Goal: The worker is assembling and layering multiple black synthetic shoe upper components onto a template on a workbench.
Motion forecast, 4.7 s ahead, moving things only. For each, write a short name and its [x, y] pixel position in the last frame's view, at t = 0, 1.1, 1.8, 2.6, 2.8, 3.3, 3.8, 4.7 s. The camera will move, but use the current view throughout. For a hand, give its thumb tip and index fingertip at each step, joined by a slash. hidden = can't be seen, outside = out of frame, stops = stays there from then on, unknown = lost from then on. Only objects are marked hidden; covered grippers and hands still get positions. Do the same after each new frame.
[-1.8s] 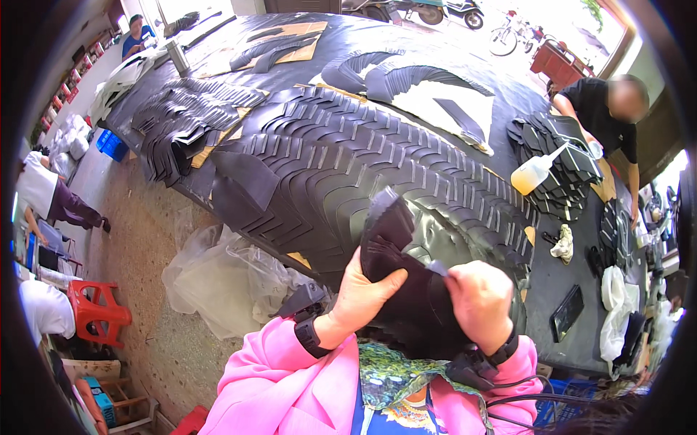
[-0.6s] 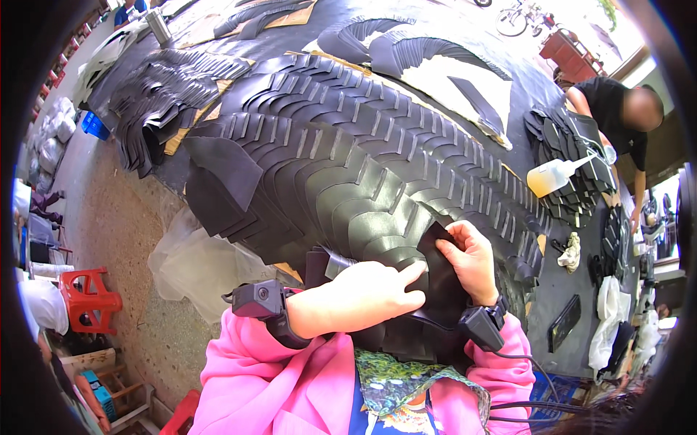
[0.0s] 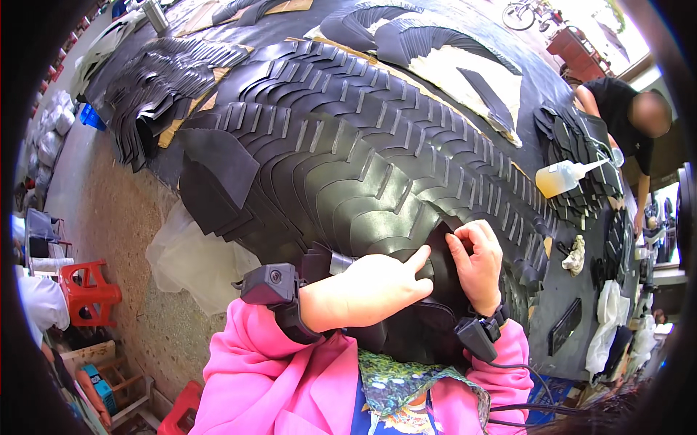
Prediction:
stack of black shoe upper pieces: [330, 268] [310, 278] [372, 282] [315, 270] [317, 264] [314, 257] [318, 257] [300, 268]
left hand: [406, 298]/[411, 287] [384, 301]/[403, 291] [379, 297]/[378, 261] [376, 311]/[392, 301] [379, 301]/[393, 292] [387, 282]/[399, 271] [392, 284]/[396, 272] [360, 296]/[380, 283]
right hand: [449, 236]/[458, 238] [445, 240]/[441, 223] [389, 322]/[409, 282] [431, 228]/[430, 221] [431, 229]/[431, 222] [429, 231]/[431, 222] [434, 222]/[443, 222] [426, 223]/[419, 206]

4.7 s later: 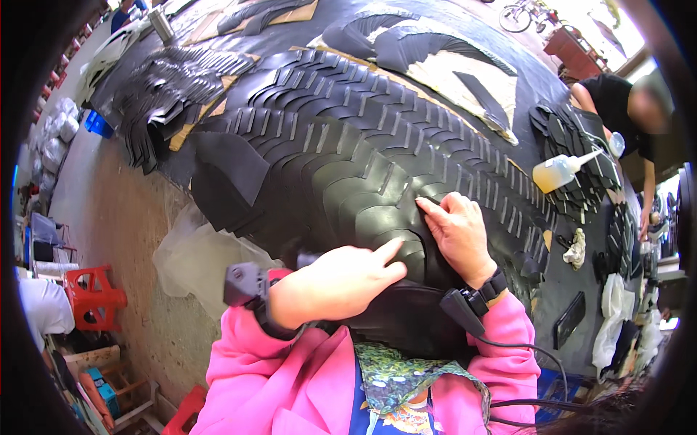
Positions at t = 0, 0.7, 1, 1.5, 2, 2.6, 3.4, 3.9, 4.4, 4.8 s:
stack of black shoe upper pieces: [310, 261] [508, 302] [525, 305] [530, 299] [532, 300] [535, 299] [530, 277] [512, 354] [496, 339] [497, 334]
black curved shoe upper piece: hidden hidden hidden hidden hidden hidden [540, 315] [549, 308] [550, 296] [551, 294]
left hand: [368, 287]/[386, 274] [503, 293]/[523, 295] [528, 298]/[536, 290] [535, 306]/[540, 287] [537, 319]/[540, 290] [538, 320]/[543, 293] [529, 293]/[534, 283] [536, 325]/[543, 316] [520, 304]/[528, 299] [518, 302]/[525, 297]
right hand: [429, 218]/[422, 203] [492, 340]/[521, 313] [517, 331]/[539, 308] [525, 324]/[538, 304] [533, 327]/[536, 310] [530, 328]/[534, 313] [551, 305]/[560, 302] [575, 283]/[579, 268] [544, 276]/[546, 268] [546, 274]/[546, 266]

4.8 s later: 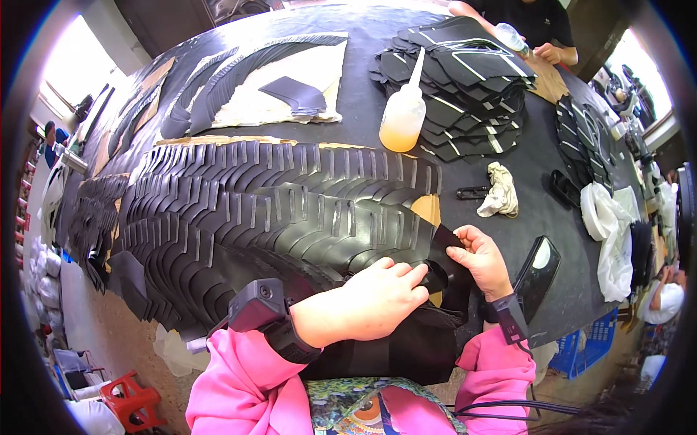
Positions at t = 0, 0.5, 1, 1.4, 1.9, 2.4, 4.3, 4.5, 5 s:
stack of black shoe upper pieces: [372, 355] [366, 348] [363, 348] [359, 345] [357, 287] [363, 302] [359, 376] [360, 364] [361, 352]
black curved shoe upper piece: [456, 277] [454, 277] [453, 276] [452, 279] [450, 283] [450, 291] hidden hidden hidden
black curved shoe upper piece: hidden hidden hidden hidden hidden hidden [454, 286] [444, 273] [442, 265]
left hand: [396, 308]/[410, 297] [401, 300]/[413, 287] [399, 301]/[411, 289] [400, 298]/[412, 287] [336, 286]/[367, 271] [350, 294]/[370, 268] [364, 359]/[381, 347] [389, 322]/[394, 312] [393, 302]/[396, 289]
right hand: [449, 249]/[449, 237] [446, 249]/[447, 240] [445, 242]/[448, 243] [441, 244]/[443, 232] [427, 256]/[436, 229] [382, 344]/[387, 305] [446, 235]/[449, 219] [437, 239]/[440, 224] [437, 241]/[439, 227]

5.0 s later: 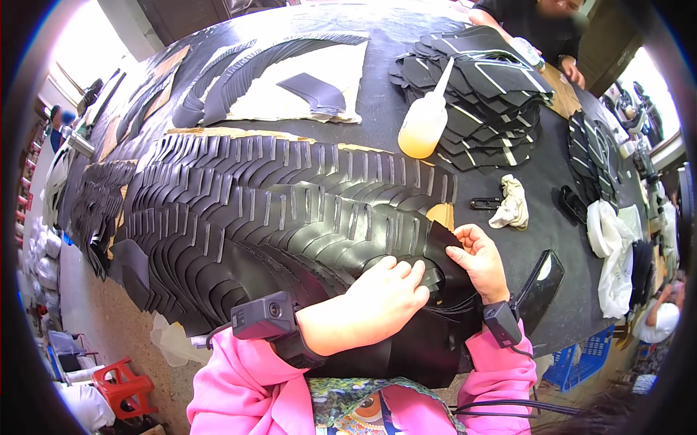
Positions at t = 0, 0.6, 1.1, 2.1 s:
stack of black shoe upper pieces: [368, 356] [368, 352] [365, 352] [367, 301]
left hand: [403, 308]/[406, 295] [405, 298]/[409, 284] [401, 296]/[410, 282] [376, 322]/[380, 274]
right hand: [448, 249]/[451, 236] [446, 251]/[450, 236] [445, 251]/[446, 228] [386, 341]/[397, 296]

